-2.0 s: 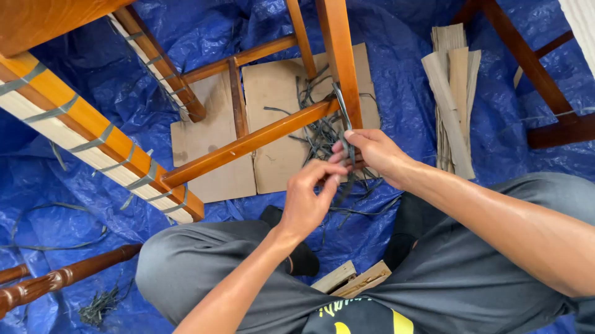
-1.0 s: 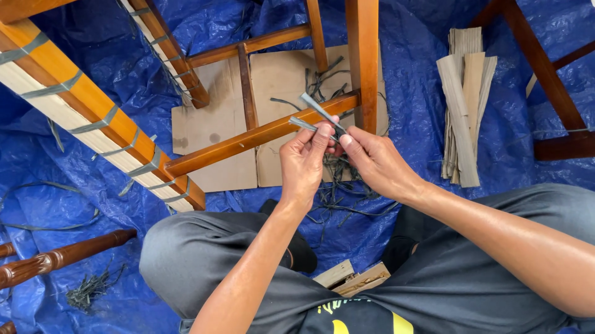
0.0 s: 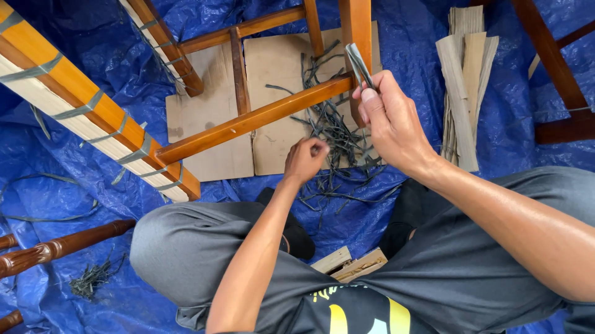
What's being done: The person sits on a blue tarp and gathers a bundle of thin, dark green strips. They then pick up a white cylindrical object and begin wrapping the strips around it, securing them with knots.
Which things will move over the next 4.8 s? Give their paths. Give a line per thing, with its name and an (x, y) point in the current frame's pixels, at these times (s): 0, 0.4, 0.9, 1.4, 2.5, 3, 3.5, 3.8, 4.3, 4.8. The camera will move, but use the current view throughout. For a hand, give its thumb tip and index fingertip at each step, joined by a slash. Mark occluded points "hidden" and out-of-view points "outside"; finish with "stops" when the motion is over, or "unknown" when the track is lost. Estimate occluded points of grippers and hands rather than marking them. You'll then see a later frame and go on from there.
bundle of thin dark green strips: (363, 74) (362, 77) (375, 61) (377, 75) (330, 108) (330, 108) (379, 70) (405, 66) (426, 59) (390, 70)
left hand: (326, 148)/(325, 148) (315, 182)/(306, 172) (337, 143)/(336, 138) (354, 161)/(353, 156) (322, 123)/(306, 88) (324, 116)/(315, 91) (369, 193)/(368, 188) (370, 208)/(374, 197) (369, 119)/(372, 95) (373, 143)/(379, 114)
right hand: (366, 91)/(361, 96) (358, 90)/(361, 95) (372, 80)/(376, 100) (375, 84)/(360, 96) (338, 119)/(334, 133) (334, 121)/(333, 135) (376, 84)/(373, 104) (401, 83)/(397, 103) (413, 71)/(411, 96) (377, 84)/(371, 91)

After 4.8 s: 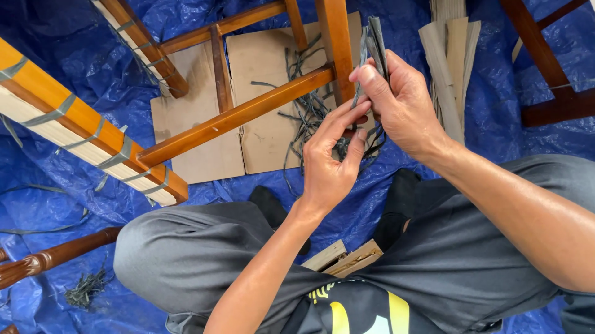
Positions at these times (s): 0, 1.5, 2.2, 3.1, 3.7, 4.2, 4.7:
bundle of thin dark green strips: (376, 56) (383, 73) (346, 92) (342, 108) (363, 96) (377, 106) (375, 103)
left hand: (362, 133)/(366, 102) (330, 142)/(333, 138) (326, 102)/(327, 86) (331, 106)/(339, 78) (323, 142)/(325, 131) (320, 157)/(324, 146) (320, 152)/(322, 140)
right hand: (363, 71)/(357, 79) (360, 77)/(379, 93) (345, 104)/(339, 127) (335, 114)/(333, 124) (339, 101)/(357, 114) (353, 108)/(371, 127) (352, 105)/(363, 122)

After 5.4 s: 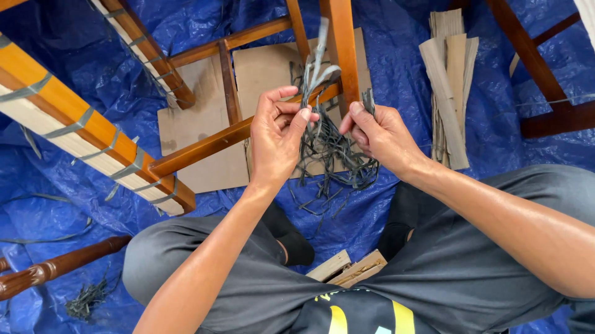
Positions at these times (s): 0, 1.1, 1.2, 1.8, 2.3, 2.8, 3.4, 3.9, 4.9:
bundle of thin dark green strips: (368, 105) (426, 52) (429, 50) (475, 35) (441, 43) (364, 91) (369, 94) (366, 90) (346, 105)
left hand: (308, 112)/(297, 94) (323, 172)/(324, 168) (322, 175)/(323, 170) (301, 134)/(311, 136) (298, 129)/(309, 132) (321, 140)/(327, 139) (326, 143)/(331, 139) (339, 153)/(342, 148) (352, 120)/(328, 91)
right hand: (355, 105)/(346, 133) (407, 41)/(388, 50) (413, 37)/(390, 48) (462, 19)/(442, 49) (430, 38)/(417, 58) (345, 93)/(345, 98) (361, 89)/(359, 113) (355, 91)/(348, 104) (367, 82)/(338, 113)

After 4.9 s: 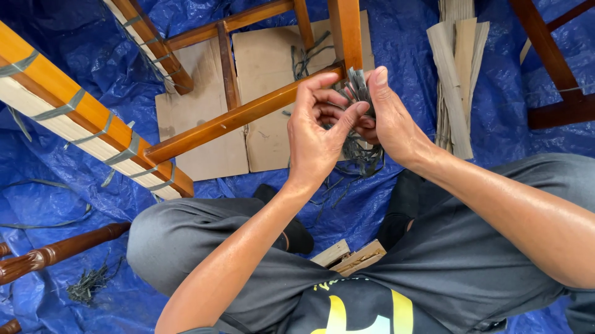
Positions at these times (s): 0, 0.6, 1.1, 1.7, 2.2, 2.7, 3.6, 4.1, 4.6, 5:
bundle of thin dark green strips: (359, 93) (357, 95) (348, 115) (354, 116) (348, 115) (339, 112) (391, 53) (379, 62) (358, 78) (357, 76)
left hand: (365, 109)/(339, 78) (363, 119)/(352, 63) (367, 130)/(357, 105) (357, 111)/(352, 96) (361, 122)/(357, 108) (350, 103)/(350, 96) (335, 198)/(328, 189) (353, 132)/(354, 120) (341, 93)/(335, 77) (326, 82)/(321, 61)
right hand: (384, 69)/(349, 101) (382, 70)/(362, 120) (369, 90)/(358, 133) (369, 84)/(333, 116) (368, 84)/(344, 119) (346, 107)/(326, 106) (381, 69)/(387, 94) (370, 73)/(377, 99) (356, 94)/(339, 100) (353, 95)/(347, 114)

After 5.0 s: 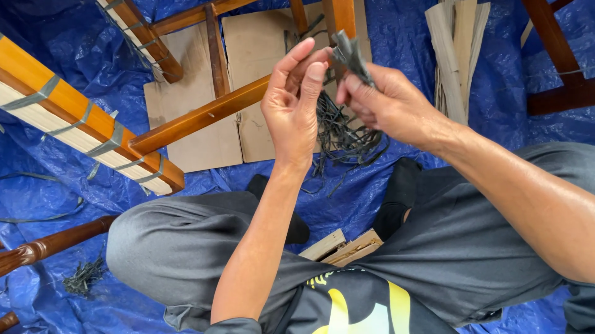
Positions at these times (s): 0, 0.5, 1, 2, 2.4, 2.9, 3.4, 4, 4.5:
bundle of thin dark green strips: (353, 61) (389, 31) (387, 32) (369, 51) (402, 25) (389, 41) (389, 28) (337, 85) (350, 65)
left hand: (320, 69)/(315, 47) (297, 157)/(294, 149) (303, 149)/(291, 138) (352, 133)/(358, 102) (304, 135)/(301, 122) (301, 150)/(293, 136) (291, 114)/(294, 106) (324, 110)/(320, 94) (300, 95)/(283, 76)
right hand: (349, 82)/(343, 103) (374, 45)/(387, 71) (372, 46)/(385, 71) (355, 68)/(354, 74) (385, 41)/(389, 53) (376, 51)/(380, 56) (373, 50)/(383, 57) (330, 104)/(345, 97) (346, 81)/(345, 85)

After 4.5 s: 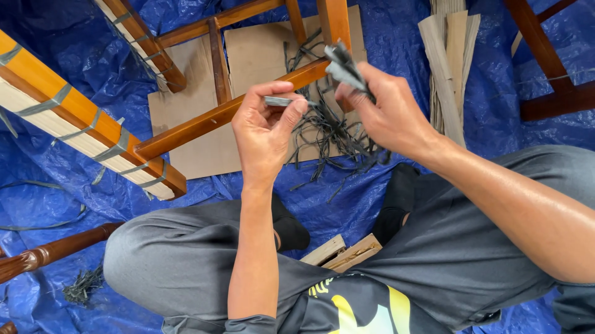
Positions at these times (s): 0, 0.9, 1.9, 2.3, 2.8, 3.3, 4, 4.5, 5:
bundle of thin dark green strips: (349, 74) (371, 68) (366, 79) (350, 101) (358, 79) (360, 79) (372, 82) (357, 99) (382, 81)
left hand: (301, 102)/(285, 84) (324, 91)/(325, 93) (341, 134)/(338, 117) (366, 150)/(364, 131) (362, 140)/(357, 130) (330, 118)/(332, 110) (290, 144)/(290, 141) (337, 125)/(342, 117) (343, 87)/(332, 93)
right hand: (345, 89)/(343, 92) (364, 78)/(369, 93) (361, 88)/(358, 103) (354, 111)/(339, 107) (360, 97)/(348, 64) (359, 95)/(355, 88) (360, 95)/(357, 116) (363, 106)/(353, 102) (388, 90)/(386, 89)

